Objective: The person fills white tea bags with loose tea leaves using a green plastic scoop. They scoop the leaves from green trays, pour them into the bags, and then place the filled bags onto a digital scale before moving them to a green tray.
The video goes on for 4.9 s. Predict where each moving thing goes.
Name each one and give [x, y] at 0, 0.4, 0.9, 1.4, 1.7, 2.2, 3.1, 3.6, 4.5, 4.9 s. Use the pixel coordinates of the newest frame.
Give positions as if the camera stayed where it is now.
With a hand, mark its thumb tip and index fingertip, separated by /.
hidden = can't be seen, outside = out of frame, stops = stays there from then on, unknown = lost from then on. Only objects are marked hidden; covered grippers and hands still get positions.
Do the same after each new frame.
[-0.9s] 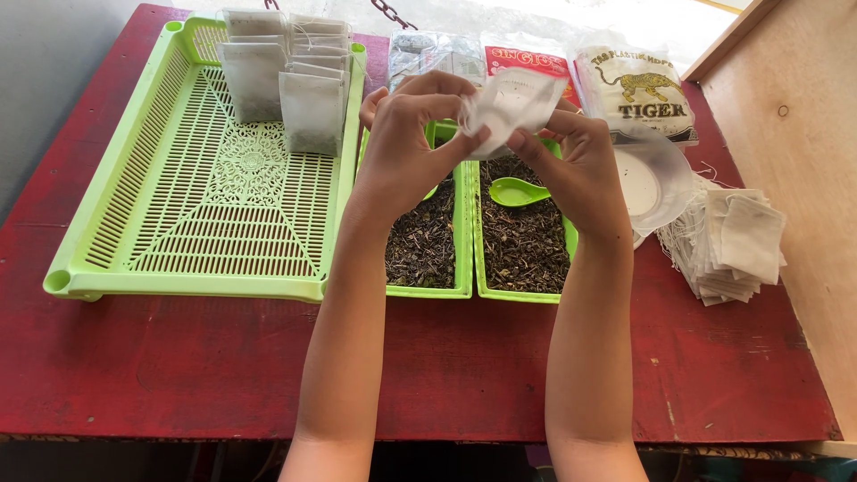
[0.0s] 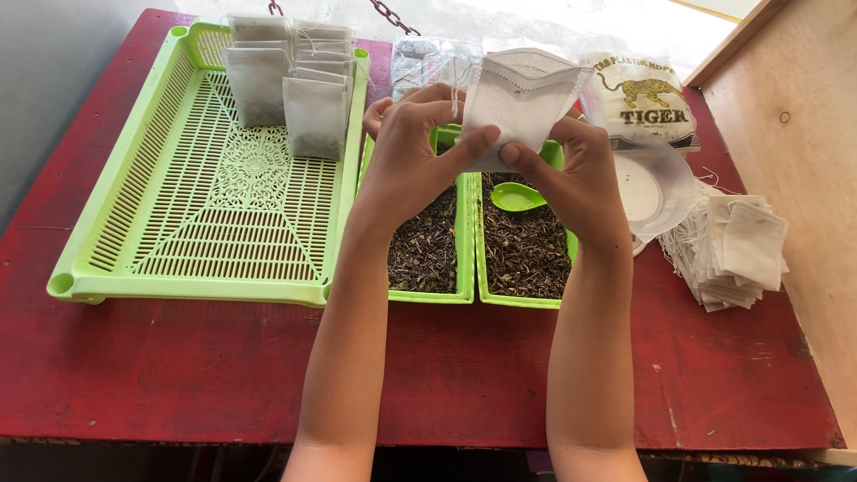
white tea bag with tea leaves: [518, 110] [523, 114] [528, 116] [519, 113] [516, 114] [514, 123] [498, 146] [488, 146] [489, 145] [551, 141]
left hand: [501, 131]/[495, 130] [507, 152]/[495, 143] [510, 148]/[488, 150] [508, 147]/[496, 142] [503, 151]/[498, 143] [503, 149]/[494, 142] [483, 133]/[476, 135] [462, 132]/[454, 136] [463, 131]/[458, 135] [532, 122]/[526, 125]
right hand: [503, 147]/[535, 168] [506, 141]/[515, 146] [496, 148]/[507, 150] [510, 135]/[518, 144] [505, 135]/[517, 143] [494, 148]/[508, 150] [521, 138]/[520, 131] [521, 137]/[523, 139] [519, 134]/[528, 133] [585, 135]/[595, 135]

